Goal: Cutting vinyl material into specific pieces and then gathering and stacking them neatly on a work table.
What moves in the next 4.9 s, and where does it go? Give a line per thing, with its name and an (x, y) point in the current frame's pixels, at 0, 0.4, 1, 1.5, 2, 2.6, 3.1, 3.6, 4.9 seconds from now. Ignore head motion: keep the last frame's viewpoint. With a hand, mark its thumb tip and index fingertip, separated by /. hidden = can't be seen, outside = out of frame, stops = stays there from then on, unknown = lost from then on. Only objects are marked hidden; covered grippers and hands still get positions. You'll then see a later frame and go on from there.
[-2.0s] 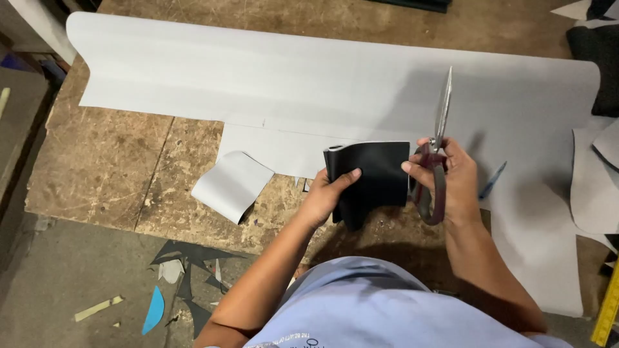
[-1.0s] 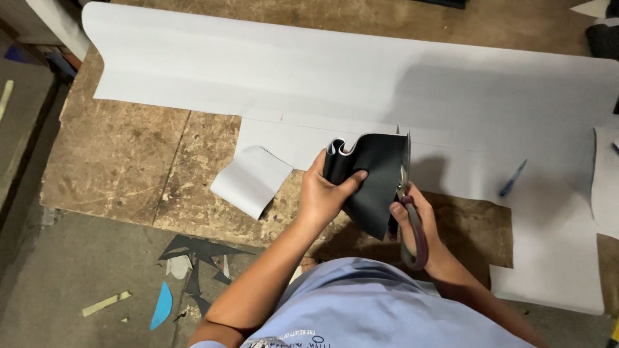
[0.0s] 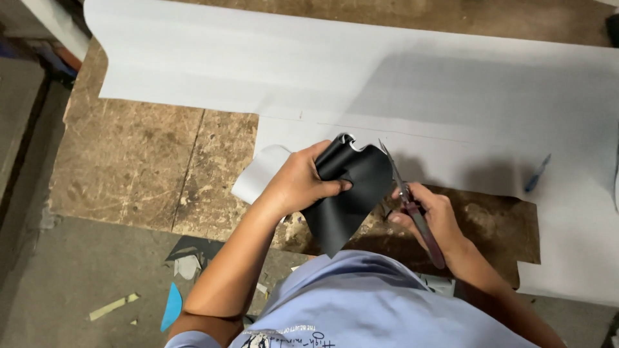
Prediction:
large scissors with maroon handles: (408, 201) (426, 183) (420, 208) (543, 198) outside (551, 244) (591, 222) (567, 245) (537, 198)
folded black vinyl piece: (348, 189) (286, 174) (292, 185) outside outside stops
folded white vinyl piece: (259, 175) (258, 169) (256, 161) (490, 165) outside hidden hidden hidden hidden
left hand: (349, 188)/(344, 161) (281, 171)/(260, 166) (257, 195)/(237, 197) (520, 221)/(515, 187) (514, 205)/(513, 196) (517, 206)/(521, 191) (506, 203)/(504, 193) (507, 199)/(501, 194) (520, 198)/(519, 199)
right hand: (388, 213)/(395, 195) (412, 182)/(411, 182) (399, 209)/(412, 196) (517, 204)/(534, 190) outside (545, 238)/(536, 245) (589, 212)/(576, 233) (569, 232)/(549, 251) (536, 190)/(521, 203)

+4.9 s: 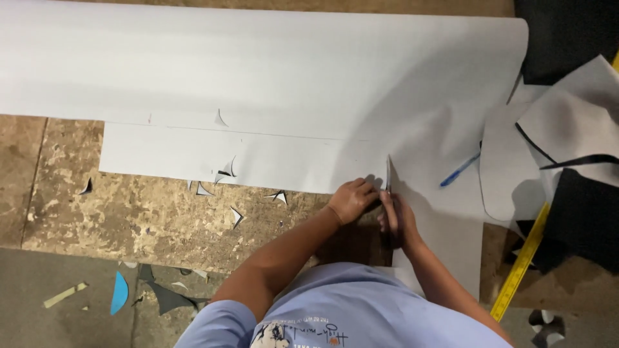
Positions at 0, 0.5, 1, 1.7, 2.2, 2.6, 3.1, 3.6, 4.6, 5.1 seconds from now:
large scissors with maroon handles: (390, 196) (391, 176) (417, 155) (403, 152) (384, 149) (356, 147) (324, 145) (282, 141) (179, 126) (138, 114)
left hand: (377, 196)/(376, 197) (381, 190)/(378, 189) (379, 182)/(380, 158) (377, 186)/(385, 161) (385, 185)/(387, 167) (388, 193)/(392, 169) (384, 201)/(388, 179) (390, 213)/(397, 188) unknown
right hand: (383, 189)/(380, 200) (384, 165)/(383, 181) (409, 166)/(409, 165) (396, 168)/(395, 158) (371, 164)/(374, 154) (346, 163)/(352, 154) (309, 160)/(317, 149) (272, 155)/(288, 147) (163, 143)/(184, 132) (120, 130)/(143, 120)

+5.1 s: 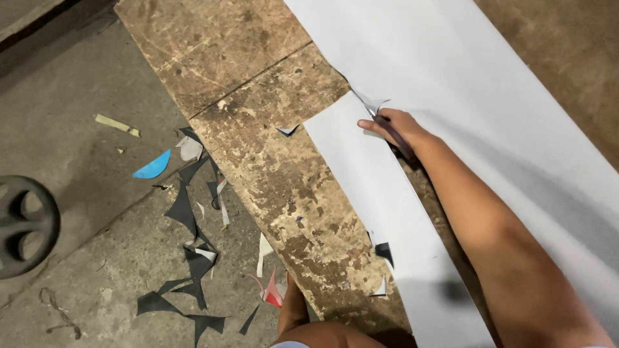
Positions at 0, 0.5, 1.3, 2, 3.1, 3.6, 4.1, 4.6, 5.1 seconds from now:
large scissors with maroon handles: (382, 123) (486, 220) outside outside (404, 340) (405, 346) (418, 328) (424, 314) (508, 333)
white-backed vinyl piece: hidden hidden (359, 238) (355, 234) (362, 240) (361, 240) (360, 237) (358, 238) (420, 297)
right hand: (357, 122)/(372, 126) (464, 229)/(471, 213) outside outside (402, 334)/(390, 333) (408, 339)/(391, 340) (417, 316)/(401, 321) (428, 300)/(413, 307) (471, 323)/(486, 322)

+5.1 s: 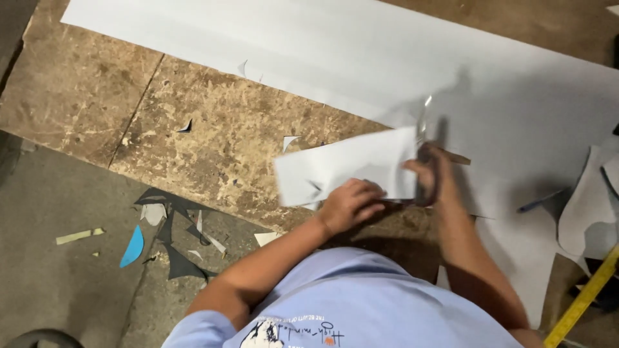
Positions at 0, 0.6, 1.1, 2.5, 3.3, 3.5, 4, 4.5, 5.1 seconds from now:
large scissors with maroon handles: (424, 153) (330, 180) (389, 189) (394, 178) (434, 160) (442, 159) (454, 159) (461, 170) (465, 201)
white-backed vinyl piece: (348, 168) (318, 200) (353, 202) (341, 196) (359, 186) (361, 186) (364, 185) (381, 192) (392, 180)
left hand: (384, 204)/(380, 197) (304, 179)/(318, 187) (341, 198)/(319, 190) (324, 201)/(321, 180) (334, 187)/(326, 176) (333, 186)/(329, 182) (335, 176)/(331, 175) (391, 187)/(380, 180) (409, 183)/(388, 154)
right hand: (398, 165)/(410, 158) (323, 198)/(330, 172) (377, 205)/(387, 184) (384, 181)/(394, 170) (403, 178)/(422, 150) (409, 179)/(428, 155) (421, 179)/(440, 151) (419, 186)/(443, 158) (449, 198)/(449, 187)

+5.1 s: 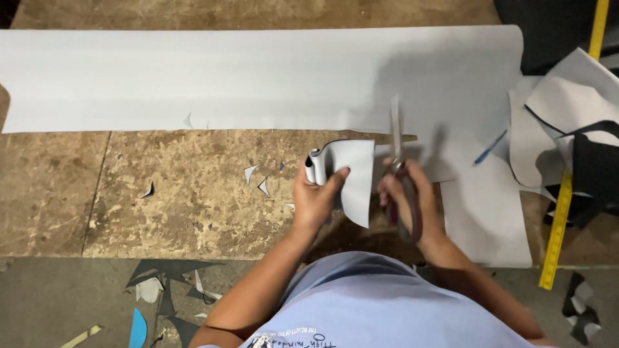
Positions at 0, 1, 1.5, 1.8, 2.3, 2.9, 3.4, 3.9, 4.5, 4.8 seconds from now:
large scissors with maroon handles: (399, 172) (349, 233) (325, 235) (326, 214) (401, 203) (539, 185) (517, 160) (522, 161) (530, 169) (524, 185)
white-backed vinyl piece: (348, 177) (304, 206) (274, 218) (272, 214) (374, 224) (455, 202) stops
black vinyl piece with white backing: (367, 168) (367, 168) (367, 168) (367, 168) (367, 168) (371, 167) (383, 164) (372, 163) (404, 149) (387, 160)
left hand: (353, 173)/(328, 155) (304, 203)/(294, 168) (266, 220)/(265, 182) (265, 218)/(260, 182) (314, 173)/(306, 171) (337, 182)/(317, 163) (334, 179)/(312, 162) (298, 179)/(290, 176) (364, 157)/(332, 161) (348, 178)/(331, 168)
right hand: (384, 174)/(385, 166) (333, 246)/(340, 228) (301, 253)/(316, 223) (308, 225)/(312, 211) (382, 219)/(396, 195) (518, 178)/(532, 180) (504, 159)/(513, 155) (513, 160)/(520, 156) (519, 170)/(530, 166) (511, 187)/(523, 182)

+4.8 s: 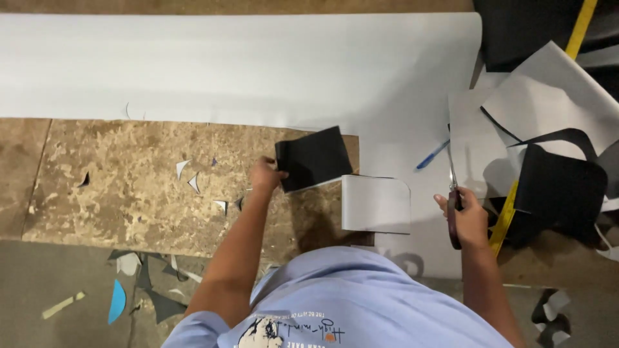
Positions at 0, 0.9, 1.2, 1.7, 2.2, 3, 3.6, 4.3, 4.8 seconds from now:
large scissors with maroon handles: (453, 194) (387, 177) (383, 167) (371, 156) (354, 157) (313, 201) (308, 231) (280, 224) (260, 218)
black vinyl piece with white backing: (313, 159) (280, 193) (275, 202) (259, 207) (240, 215) (209, 203) (215, 212) (107, 210) (73, 214)
left hand: (285, 174)/(270, 162) (273, 186)/(281, 167) (277, 199)/(277, 180) (277, 193)/(275, 176) (286, 196)/(284, 178) (274, 184)/(256, 174) (274, 195)/(264, 167) (208, 202)/(217, 165) (184, 209)/(199, 170)
right hand: (436, 196)/(456, 191) (357, 186)/(376, 165) (346, 175)/(376, 152) (331, 170)/(358, 146) (314, 177)/(337, 151) (294, 202)/(305, 202) (284, 236)/(296, 237) (255, 237)/(276, 215) (235, 231)/(257, 200)

